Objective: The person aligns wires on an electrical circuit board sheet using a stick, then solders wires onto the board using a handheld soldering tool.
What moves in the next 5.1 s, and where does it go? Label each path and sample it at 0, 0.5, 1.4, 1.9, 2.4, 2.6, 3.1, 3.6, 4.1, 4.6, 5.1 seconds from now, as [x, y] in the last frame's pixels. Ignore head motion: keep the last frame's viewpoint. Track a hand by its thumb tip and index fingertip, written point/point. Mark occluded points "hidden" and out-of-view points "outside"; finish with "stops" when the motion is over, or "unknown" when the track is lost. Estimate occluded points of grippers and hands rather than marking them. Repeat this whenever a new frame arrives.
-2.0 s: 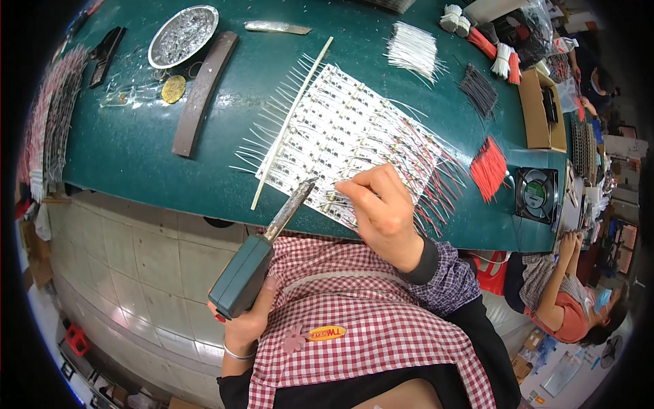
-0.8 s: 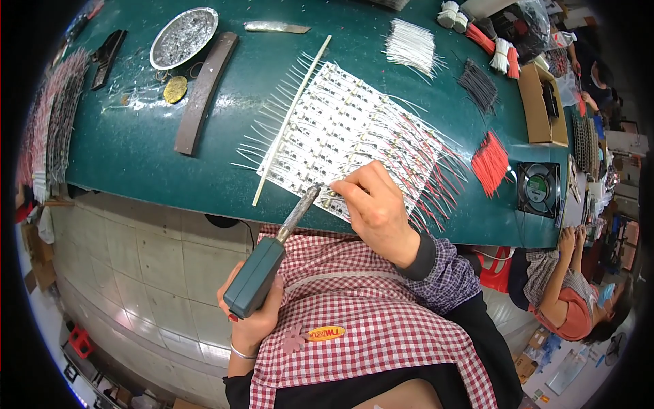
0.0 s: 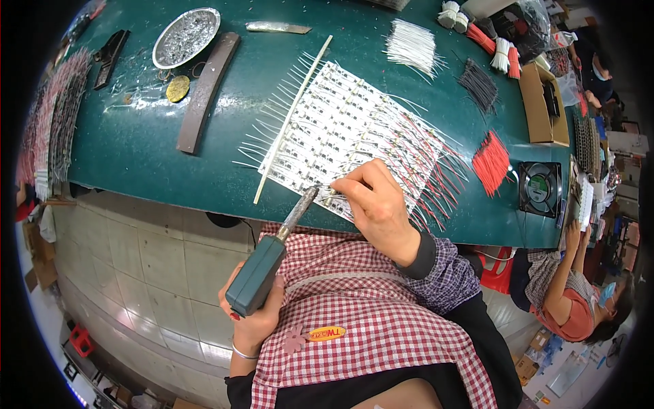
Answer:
dark green soldering gun: [261, 268] [262, 266] [251, 275] [258, 275] [250, 278] [244, 278] [216, 247] [218, 230] [246, 203] [290, 168] [320, 116]
left hand: [277, 280]/[268, 272] [278, 280]/[269, 272] [270, 285]/[259, 275] [274, 288]/[264, 278] [272, 290]/[262, 282] [267, 290]/[257, 280] [248, 259]/[228, 241] [253, 244]/[231, 224] [286, 220]/[256, 190] [327, 197]/[300, 153] [348, 159]/[326, 112]
right hand: [347, 189]/[337, 184] [348, 191]/[338, 185] [348, 200]/[337, 191] [345, 200]/[334, 192] [346, 204]/[333, 193] [345, 203]/[333, 192] [404, 163]/[402, 153] [361, 176]/[361, 117] [335, 243]/[330, 196] [374, 235]/[377, 201] [492, 147]/[499, 137]

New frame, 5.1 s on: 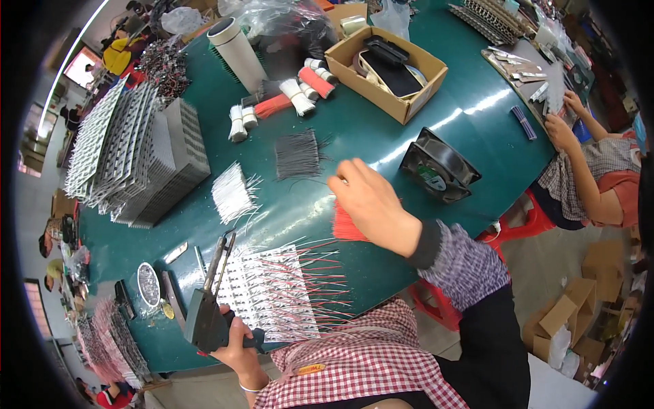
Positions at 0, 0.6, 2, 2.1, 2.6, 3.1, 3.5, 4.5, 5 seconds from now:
dark green soldering gun: [205, 315] [206, 335] [208, 347] [208, 348] [204, 347] [202, 352] [203, 335] [228, 327] [230, 326]
small bunch of black wires: hidden hidden [303, 148] [300, 149] [293, 181] [293, 209] [250, 245] [247, 260] [247, 261]
left hand: [235, 322]/[210, 306] [232, 338]/[207, 323] [231, 350]/[208, 339] [230, 352]/[207, 341] [226, 350]/[206, 340] [224, 355]/[206, 344] [223, 340]/[208, 327] [245, 336]/[228, 323] [243, 330]/[233, 323]
right hand: [344, 198]/[337, 189] [302, 170]/[302, 164] [311, 150]/[306, 148] [307, 152]/[303, 150] [307, 178]/[298, 174] [308, 206]/[303, 205] [263, 239]/[248, 240] [264, 263]/[245, 261] [261, 268]/[247, 261]

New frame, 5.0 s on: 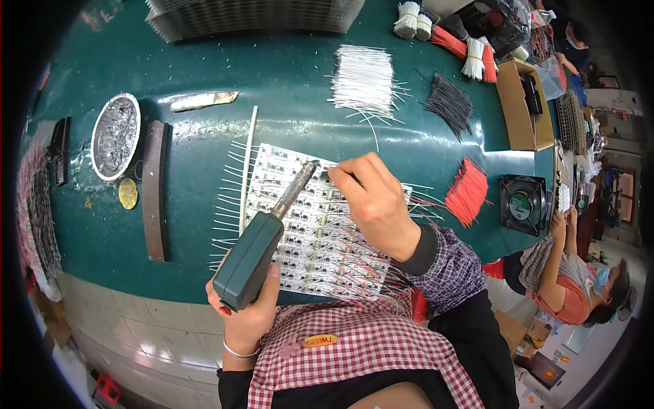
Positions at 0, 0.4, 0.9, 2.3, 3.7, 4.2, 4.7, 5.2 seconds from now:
dark green soldering gun: [252, 254] [259, 251] [251, 256] [257, 261] [255, 272] [245, 277] [244, 281] [253, 282]
small bunch of black wires: [333, 171] [334, 171] [333, 172] [334, 183] [334, 195] [334, 195] [333, 204] [333, 206]
left hand: [274, 266]/[260, 252] [276, 267]/[264, 255] [275, 273]/[261, 256] [276, 277]/[264, 268] [272, 287]/[261, 277] [267, 292]/[248, 272] [265, 296]/[245, 274] [271, 295]/[258, 286]
right hand: [347, 190]/[337, 171] [348, 190]/[339, 171] [350, 190]/[339, 172] [346, 203]/[336, 179] [343, 213]/[332, 192] [343, 213]/[332, 194] [342, 223]/[331, 205] [342, 223]/[331, 205]

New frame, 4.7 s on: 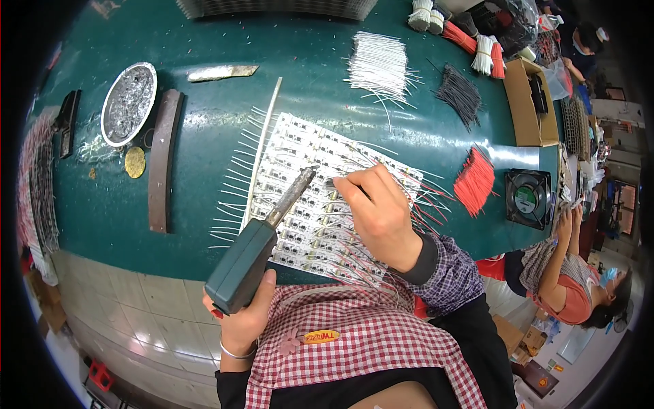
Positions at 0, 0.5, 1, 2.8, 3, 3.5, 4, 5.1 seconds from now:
dark green soldering gun: [246, 259] [257, 259] [259, 260] [257, 272] [249, 275] [244, 281] [252, 282] [246, 286]
small bunch of black wires: [343, 182] [343, 184] [343, 183] [339, 194] [338, 195] [338, 208] stops
left hand: [267, 275]/[249, 251] [274, 275]/[262, 264] [274, 275]/[264, 265] [272, 285]/[264, 275] [269, 290]/[259, 276] [265, 292]/[249, 275] [267, 296]/[259, 285] [265, 298]/[252, 283]
right hand: [351, 202]/[342, 181] [351, 202]/[341, 182] [352, 200]/[341, 182] [349, 211]/[335, 194] [349, 210]/[336, 193] [347, 222]/[335, 206] stops

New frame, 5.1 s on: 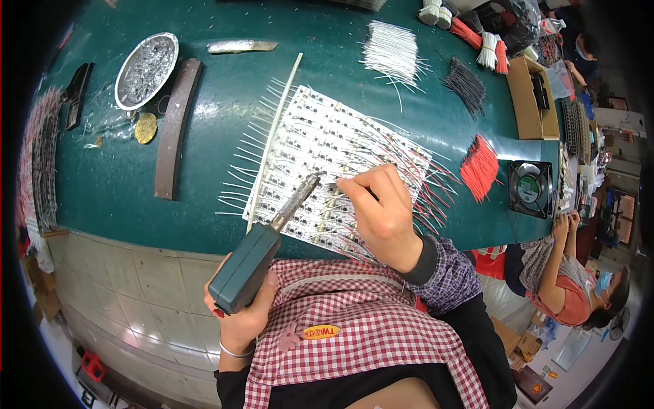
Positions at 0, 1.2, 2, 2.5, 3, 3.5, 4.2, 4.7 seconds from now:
dark green soldering gun: [250, 261] [263, 252] [125, 177] [220, 205] [202, 223] [214, 258] [246, 265] [257, 264]
small bunch of black wires: [348, 185] [344, 179] [345, 182] [373, 172] [359, 159] [345, 146] [339, 187] [344, 188]
left hand: [270, 275]/[257, 258] [275, 267]/[269, 257] [156, 179]/[144, 174] [250, 224]/[229, 197] [238, 238]/[216, 214] [245, 277]/[221, 245] [272, 279]/[258, 262] [276, 278]/[265, 265]
right hand: [357, 195]/[344, 182] [354, 196]/[341, 177] [352, 192]/[342, 182] [386, 186]/[373, 172] [367, 112]/[367, 106] [361, 152]/[349, 143] [345, 193]/[340, 186] [352, 202]/[340, 188]

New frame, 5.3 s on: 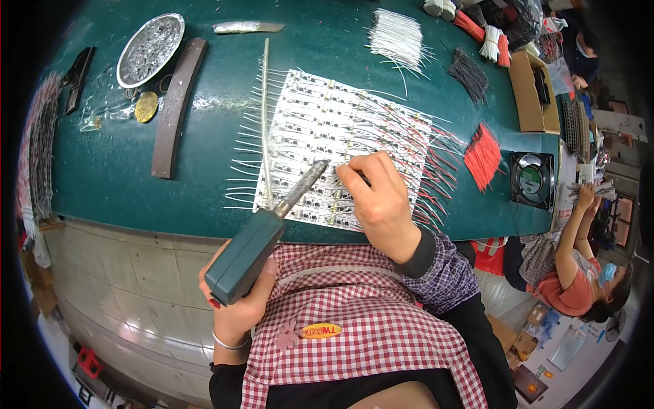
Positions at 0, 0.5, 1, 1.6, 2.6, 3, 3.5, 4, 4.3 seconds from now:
dark green soldering gun: [250, 249] [254, 248] [262, 245] [245, 247] [252, 260] [260, 258] [254, 267] stops
small bunch of black wires: [349, 169] [351, 169] [350, 170] [349, 169] [347, 182] [348, 183] [348, 182] [344, 191] [343, 192]
left hand: [270, 265]/[261, 253] [272, 262]/[260, 248] [277, 260]/[268, 249] [270, 263]/[259, 250] [272, 274]/[259, 259] [275, 273]/[266, 263] [272, 280]/[262, 267] [270, 284]/[259, 271] [271, 285]/[262, 273]

